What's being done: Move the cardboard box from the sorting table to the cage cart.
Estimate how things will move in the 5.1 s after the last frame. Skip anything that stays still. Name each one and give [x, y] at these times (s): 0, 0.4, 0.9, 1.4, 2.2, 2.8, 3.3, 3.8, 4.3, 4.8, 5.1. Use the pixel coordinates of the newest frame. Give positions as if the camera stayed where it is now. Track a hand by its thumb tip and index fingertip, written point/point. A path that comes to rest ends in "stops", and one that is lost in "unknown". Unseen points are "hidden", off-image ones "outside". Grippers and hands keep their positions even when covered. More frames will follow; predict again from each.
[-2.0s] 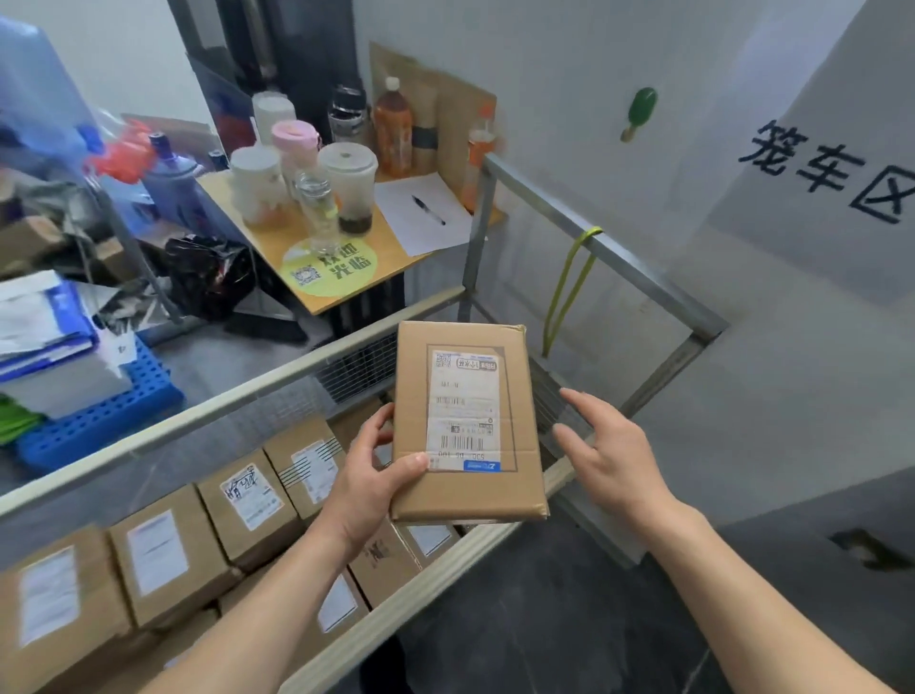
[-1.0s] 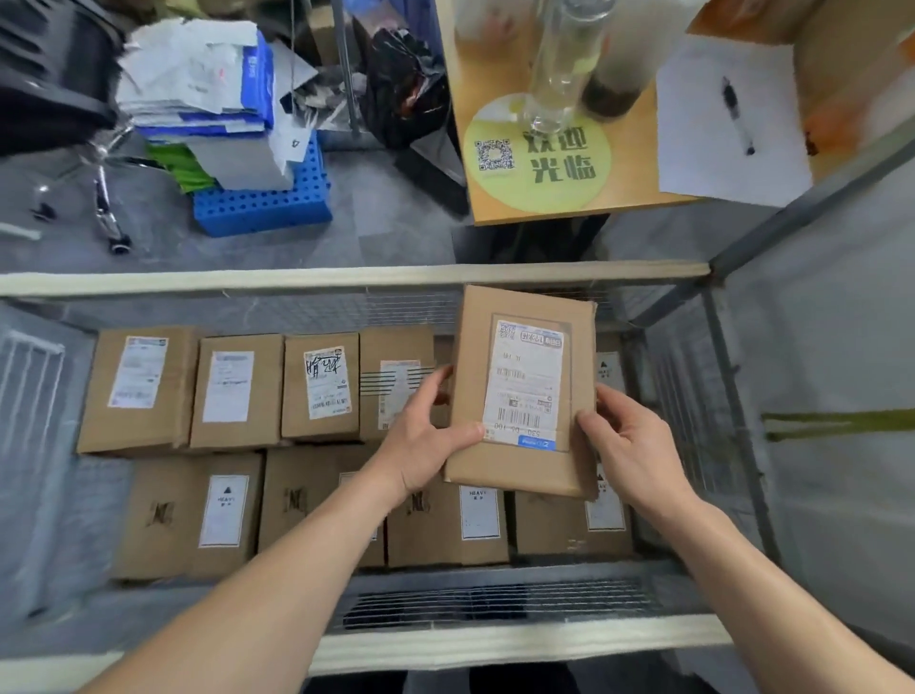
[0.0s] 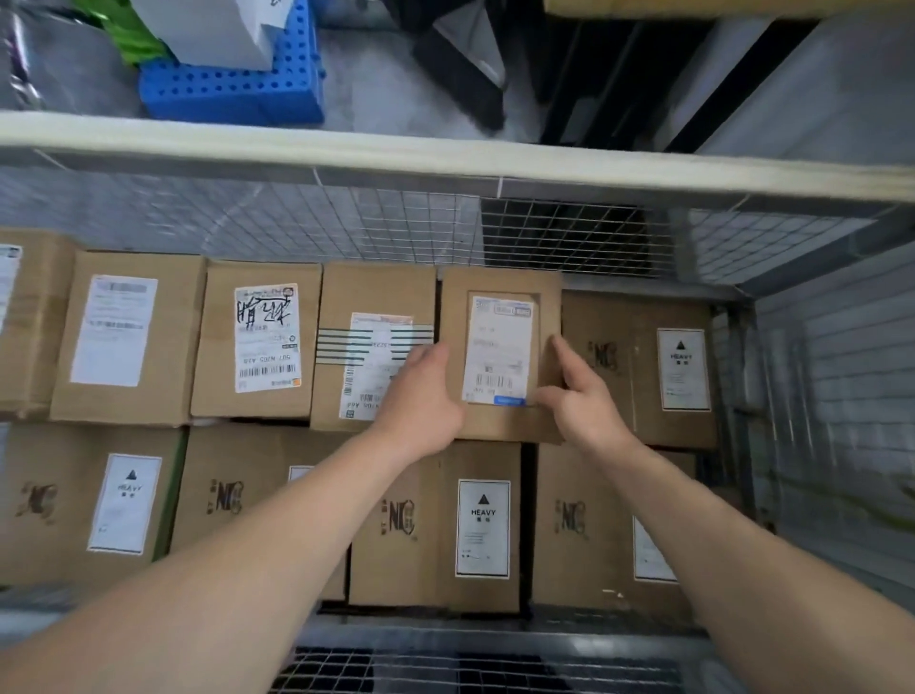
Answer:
cardboard box with blue-marked label: [499, 352] [497, 354] [495, 333] stops
left hand: [460, 407]/[450, 346] [461, 411]/[454, 333] [491, 477]/[480, 299] unknown
right hand: [532, 395]/[556, 337] [534, 397]/[533, 327] [670, 519]/[738, 353] unknown

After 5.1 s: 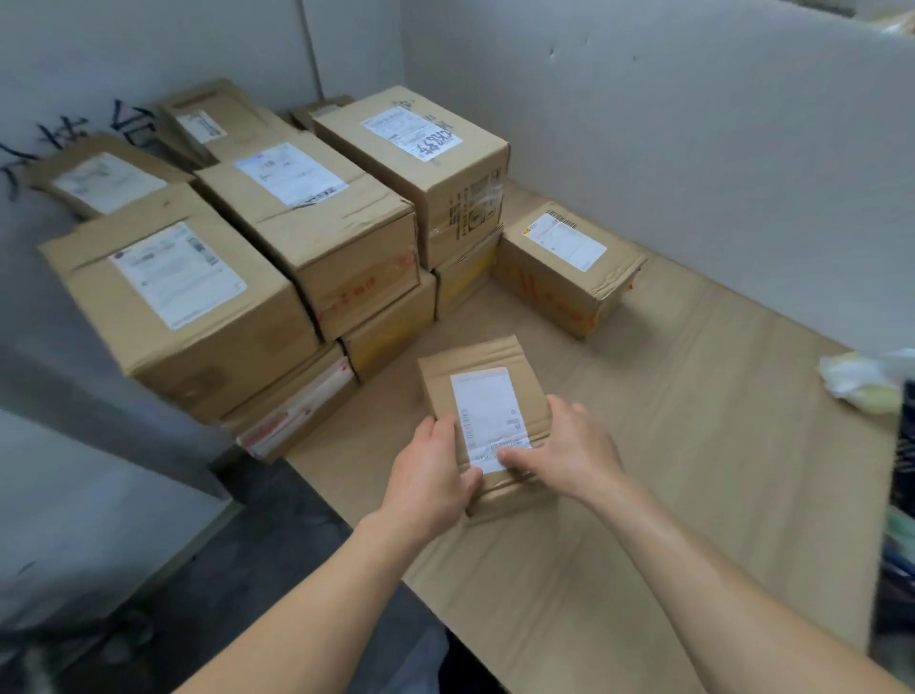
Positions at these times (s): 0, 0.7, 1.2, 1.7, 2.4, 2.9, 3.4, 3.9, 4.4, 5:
creased cardboard box with white label: [488, 415] [317, 572] [115, 649] outside outside outside outside outside outside outside
left hand: [480, 464]/[464, 422] [266, 661]/[263, 574] outside outside outside unknown
right hand: [497, 455]/[537, 418] [369, 594]/[377, 557] [176, 674]/[195, 596] outside outside outside outside outside outside outside

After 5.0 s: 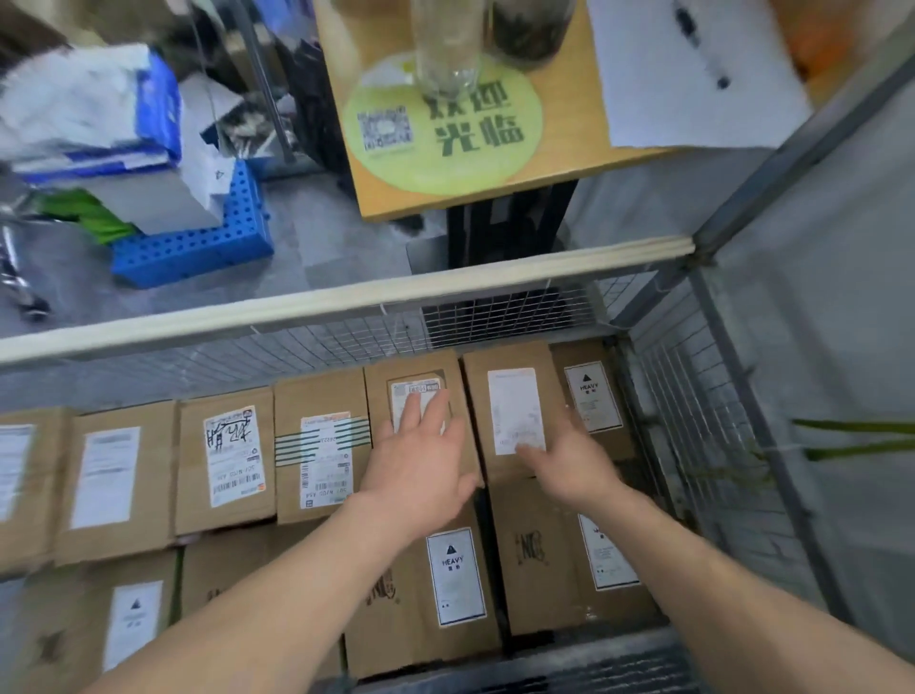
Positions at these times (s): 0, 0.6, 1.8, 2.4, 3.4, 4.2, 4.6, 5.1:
left hand: [475, 469]/[460, 409] outside/[680, 390] unknown
right hand: [517, 443]/[540, 408] outside unknown

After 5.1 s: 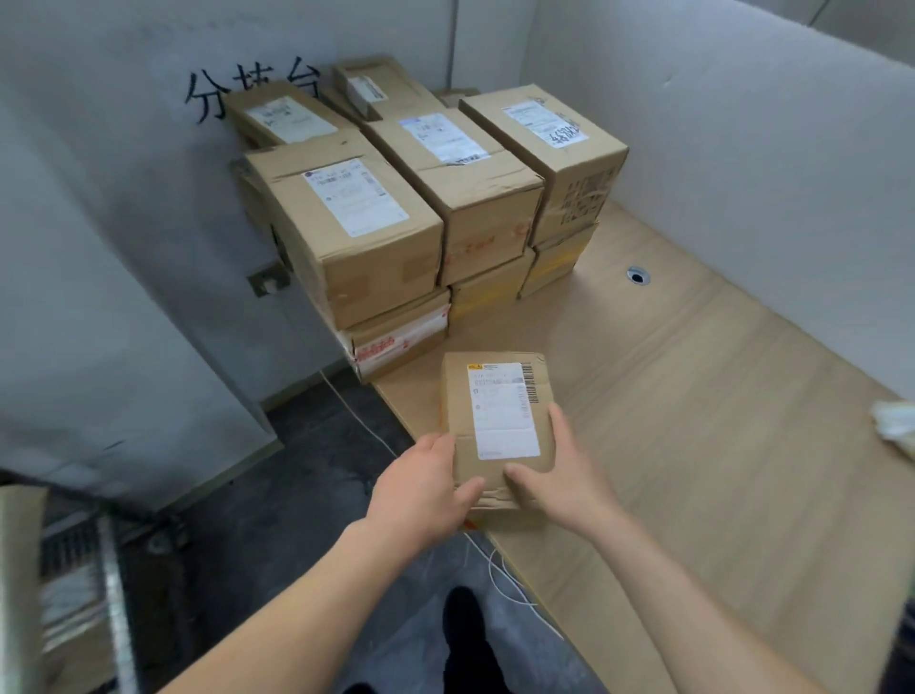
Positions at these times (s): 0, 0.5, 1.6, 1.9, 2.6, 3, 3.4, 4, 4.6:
cardboard box with yellow-marked label: [499, 422] [506, 420] outside outside outside outside outside outside outside
left hand: [484, 473]/[463, 438] [472, 449]/[453, 442] outside outside outside outside outside outside outside
right hand: [502, 468]/[551, 402] [523, 459]/[528, 438] [210, 654]/[250, 523] outside outside outside outside outside outside

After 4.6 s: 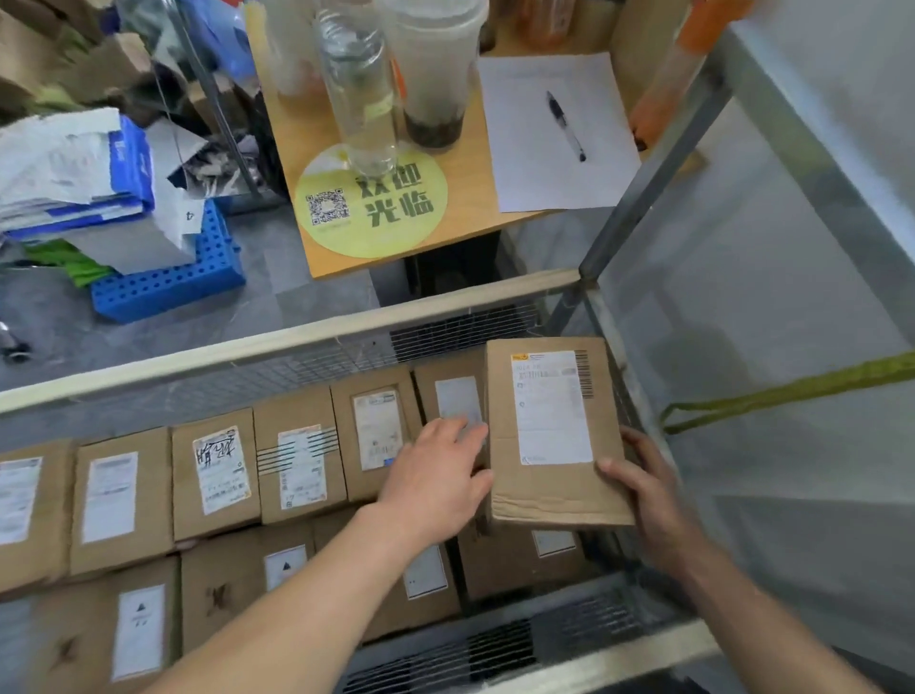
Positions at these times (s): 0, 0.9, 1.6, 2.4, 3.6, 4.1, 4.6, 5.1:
cardboard box with yellow-marked label: [555, 426] [550, 394] [536, 398] [531, 391] stops
left hand: [492, 464]/[486, 412] [475, 459]/[486, 408] [443, 458]/[472, 417] [447, 462]/[474, 419] [466, 492]/[459, 371] outside unknown
right hand: [592, 464]/[602, 431] [581, 420]/[585, 394] [572, 414]/[575, 392] [546, 404]/[564, 398] [556, 502]/[643, 426] outside unknown

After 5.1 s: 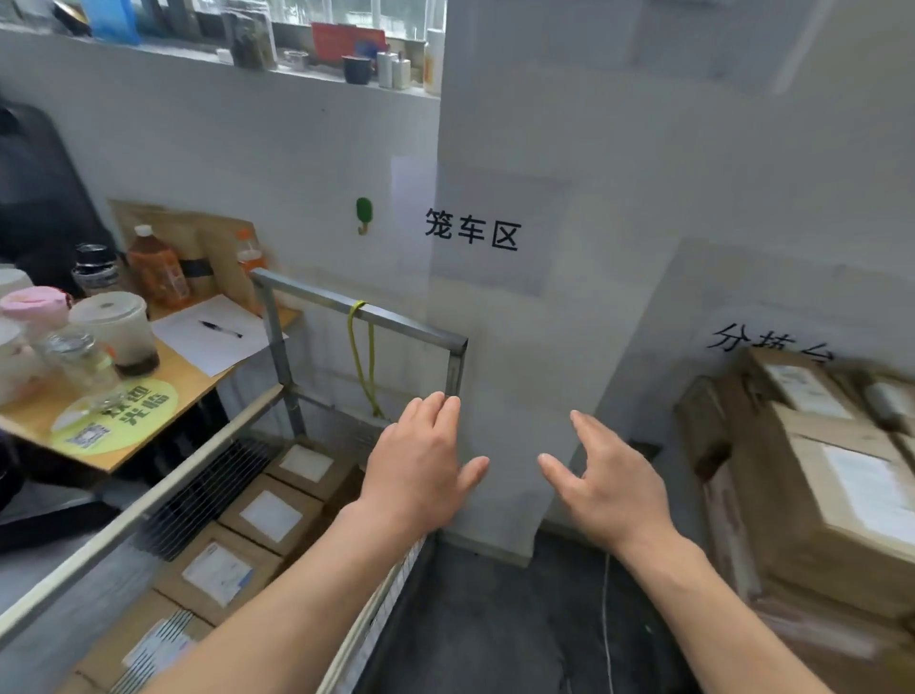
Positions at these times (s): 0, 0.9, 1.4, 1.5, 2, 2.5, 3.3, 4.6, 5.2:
larger cardboard box with purple-logo label: [863, 494] [863, 494] [863, 494] [863, 494] [858, 499] [858, 502] [588, 513] outside outside
left hand: [487, 447]/[452, 384] [756, 558]/[716, 482] [860, 539]/[814, 476] [867, 543]/[824, 487] [862, 528]/[827, 488] [857, 524]/[817, 488] [578, 618]/[525, 524] outside outside
right hand: [543, 449]/[577, 403] [838, 585]/[881, 550] outside outside outside [904, 558]/outside [627, 591]/[676, 541] outside outside

